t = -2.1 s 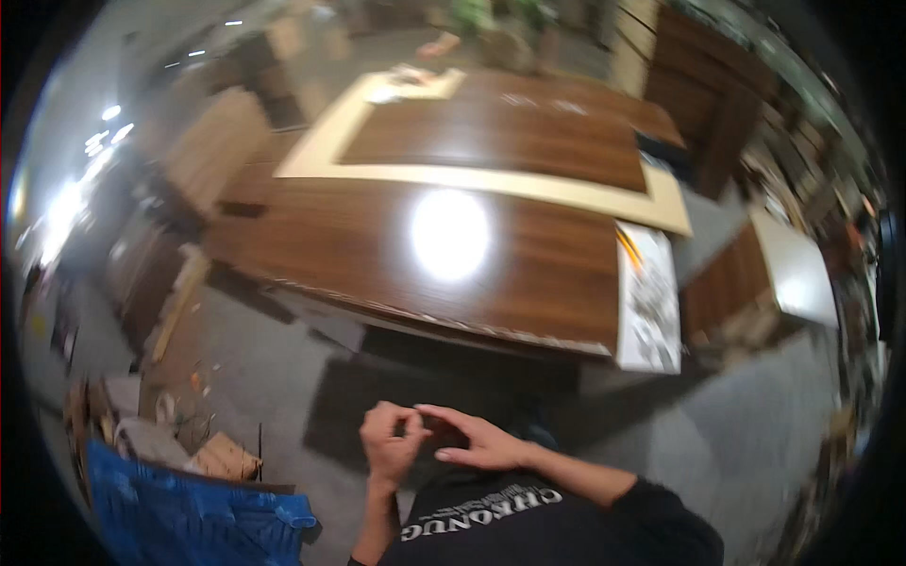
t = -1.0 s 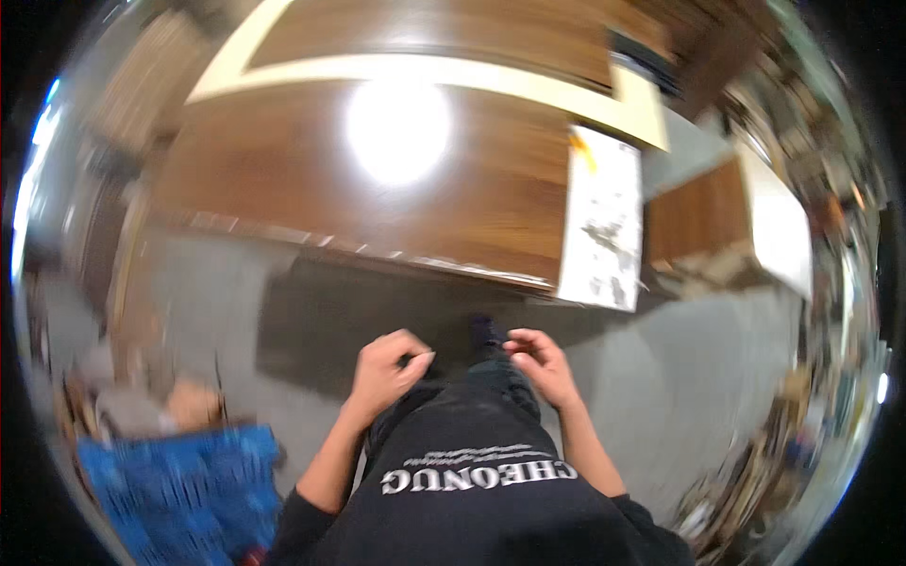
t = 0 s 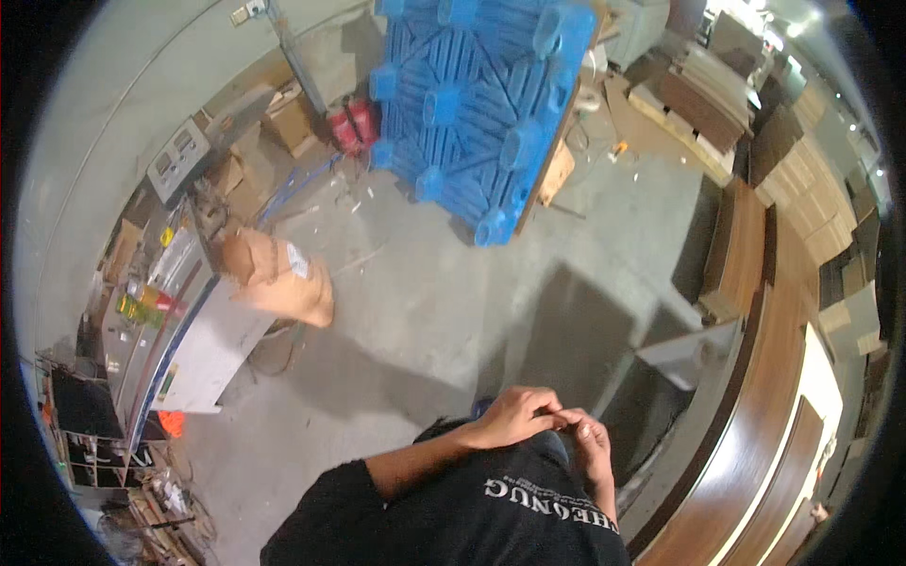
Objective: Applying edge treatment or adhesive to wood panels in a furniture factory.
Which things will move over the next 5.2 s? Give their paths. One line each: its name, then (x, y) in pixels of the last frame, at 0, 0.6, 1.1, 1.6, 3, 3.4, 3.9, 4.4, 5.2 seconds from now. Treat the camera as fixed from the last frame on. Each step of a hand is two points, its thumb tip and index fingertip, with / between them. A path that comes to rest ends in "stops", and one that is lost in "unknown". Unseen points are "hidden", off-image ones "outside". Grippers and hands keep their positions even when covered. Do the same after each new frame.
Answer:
left hand: (560, 424)/(556, 412) (535, 220)/(533, 218) (613, 147)/(610, 144) (692, 140)/(688, 138) (622, 83)/(616, 88) (616, 90)/(613, 92) (599, 122)/(599, 119) (593, 144)/(600, 145) (693, 272)/(691, 277)
right hand: (581, 427)/(558, 418) (550, 242)/(544, 217) (626, 159)/(624, 146) (740, 216)/(735, 221) (626, 89)/(623, 93) (615, 103)/(612, 103) (621, 89)/(617, 92) (643, 86)/(641, 91) (699, 261)/(690, 265)

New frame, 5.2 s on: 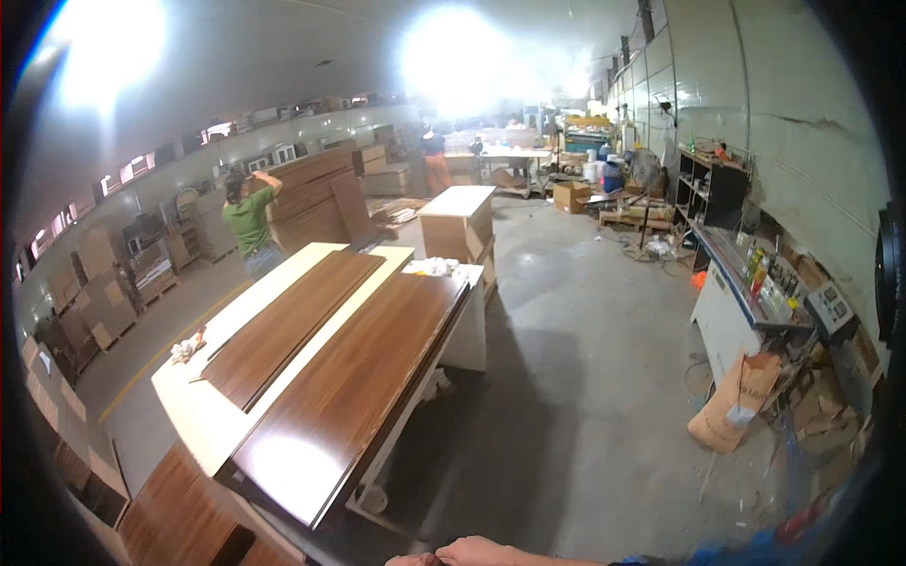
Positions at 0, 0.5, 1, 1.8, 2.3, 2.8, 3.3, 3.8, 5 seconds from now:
white edge-banding strip: hidden hidden hidden (528, 268) (480, 270) (461, 250) (476, 265) (475, 271) (471, 261)
short white edge-banding piece: hidden hidden hidden (516, 301) (491, 294) (467, 286) (484, 286) (483, 294) (478, 294)
left hand: (433, 563)/(428, 563) (537, 439)/(532, 440) (542, 388)/(536, 391) (515, 300)/(515, 298) (483, 296)/(471, 286) (471, 286)/(462, 281) (489, 290)/(480, 287) (487, 297)/(480, 296) (479, 295)/(476, 296)
right hand: (441, 562)/(449, 562) (539, 444)/(543, 448) (546, 386)/(549, 393) (521, 295)/(517, 295) (483, 297)/(482, 300) (469, 288)/(462, 292) (485, 285)/(479, 287) stops

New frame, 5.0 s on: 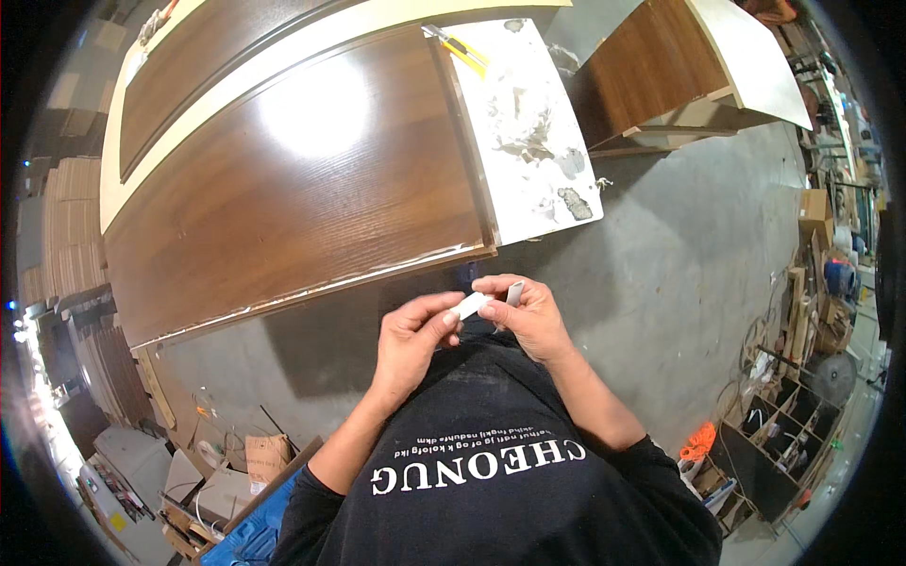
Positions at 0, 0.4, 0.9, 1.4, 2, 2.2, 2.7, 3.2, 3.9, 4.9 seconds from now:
white edge-banding strip: (514, 294) (514, 282) (533, 288) (532, 286) (527, 281) (525, 281) (529, 280) (533, 279) stops
short white edge-banding piece: (469, 306) (440, 265) (466, 248) (452, 249) (419, 258) (416, 258) (419, 258) (450, 249) (437, 253) (419, 257)
left hand: (454, 317)/(459, 300) (423, 281)/(431, 261) (445, 252)/(452, 241) (433, 249)/(439, 244) (401, 264)/(406, 259) (400, 265)/(404, 259) (405, 266)/(408, 261) (433, 258)/(437, 254) (419, 261)/(423, 254) (403, 262)/(407, 255)
right hand: (482, 305)/(479, 286) (484, 290)/(485, 270) (511, 281)/(511, 266) (510, 279)/(509, 263) (506, 276)/(505, 261) (505, 275)/(503, 259) (508, 275)/(507, 258) (511, 274)/(510, 260) stops

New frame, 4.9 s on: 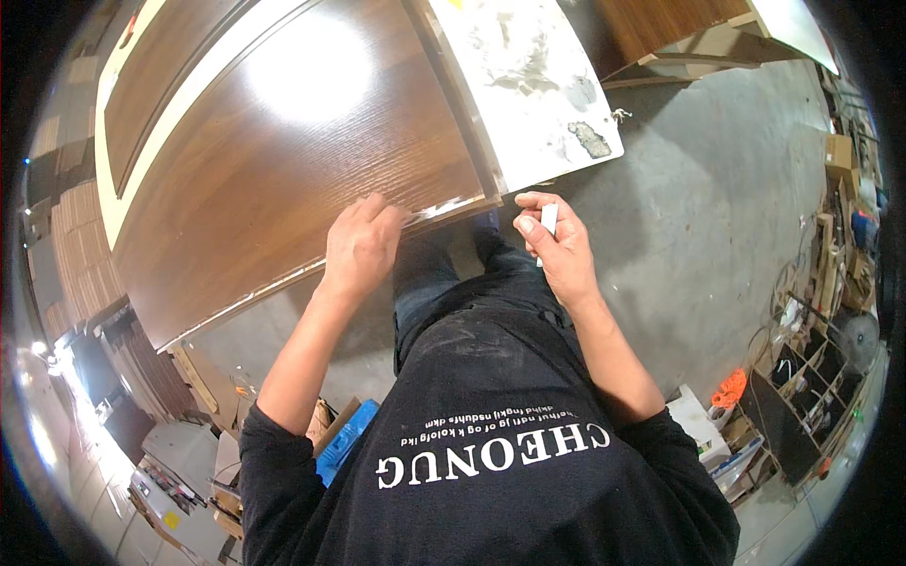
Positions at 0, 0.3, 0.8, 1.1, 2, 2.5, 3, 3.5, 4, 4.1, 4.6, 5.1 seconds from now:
short white edge-banding piece: (415, 216) (405, 220) (411, 219) (415, 216) (394, 225) (404, 221) (401, 223) (391, 228) (398, 224) (375, 233) stops
left hand: (398, 224)/(402, 216) (393, 229)/(394, 223) (399, 232)/(399, 227) (393, 228)/(398, 221) (377, 232)/(380, 224) (390, 234)/(392, 226) (383, 238)/(389, 230) (365, 241)/(374, 233) (379, 232)/(385, 224) (358, 238)/(364, 230) (352, 247)/(354, 240) (359, 251)/(360, 242)

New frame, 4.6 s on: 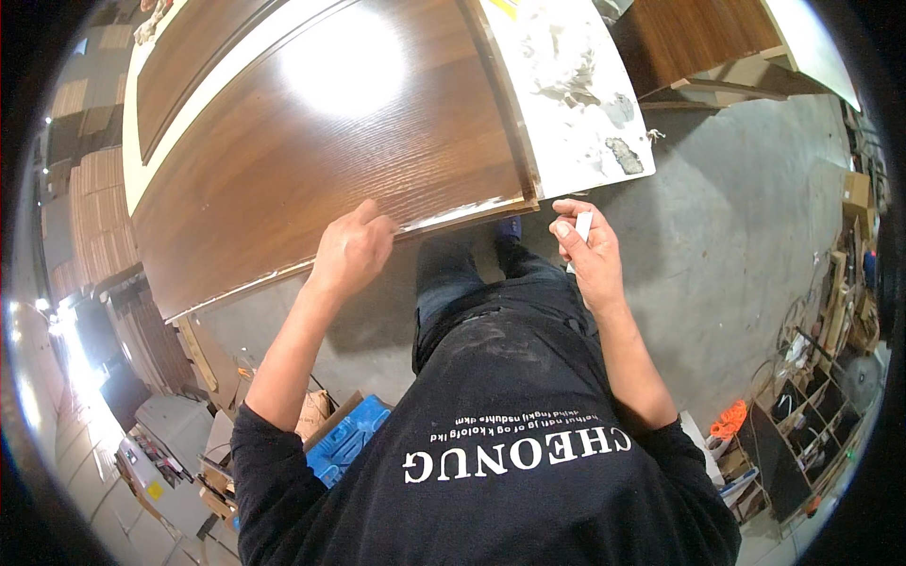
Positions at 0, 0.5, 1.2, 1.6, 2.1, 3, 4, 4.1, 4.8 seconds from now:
white edge-banding strip: (580, 233) (576, 233) (577, 228) (578, 225) (574, 221) (565, 227) (555, 209) (558, 205) (563, 231)
short white edge-banding piece: (403, 228) (410, 228) (388, 234) (382, 236) (368, 239) (384, 242) hidden hidden (374, 243)
left hand: (385, 236)/(388, 230) (392, 241)/(394, 233) (372, 242)/(373, 239) (364, 243)/(369, 235) (356, 251)/(359, 242) (371, 257)/(371, 252) (381, 240)/(380, 238) (378, 239)/(378, 237) (359, 245)/(362, 242)

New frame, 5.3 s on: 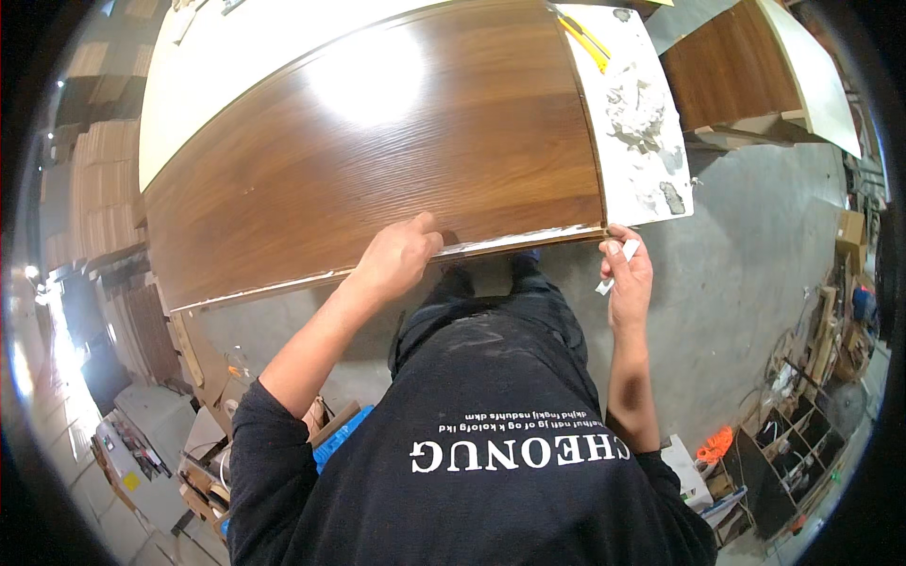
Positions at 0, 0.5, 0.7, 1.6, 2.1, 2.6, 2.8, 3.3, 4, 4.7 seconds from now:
white edge-banding strip: (621, 262) (602, 261) (603, 261) (598, 261) (596, 263) (573, 286) (554, 308) (539, 312) (526, 298) (526, 304)
short white edge-banding piece: (449, 249) (383, 261) (339, 266) (410, 257) (390, 259) (351, 266) (337, 268) (316, 271) (335, 269) (330, 269)
left hand: (428, 250)/(431, 249) (364, 261)/(369, 258) (329, 264)/(330, 260) (397, 266)/(396, 264) (372, 268)/(373, 266) (335, 272)/(335, 269) (321, 274)/(321, 270) (305, 277)/(305, 274) (321, 274)/(320, 271) (317, 276)/(316, 274)
right hand: (610, 242)/(610, 226) (590, 242)/(591, 225) (589, 243)/(591, 225) (585, 242)/(586, 226) (582, 245)/(583, 229) (564, 266)/(568, 249) (550, 287)/(554, 271) (532, 290)/(538, 276) (517, 277)/(523, 261) (519, 283)/(524, 266)

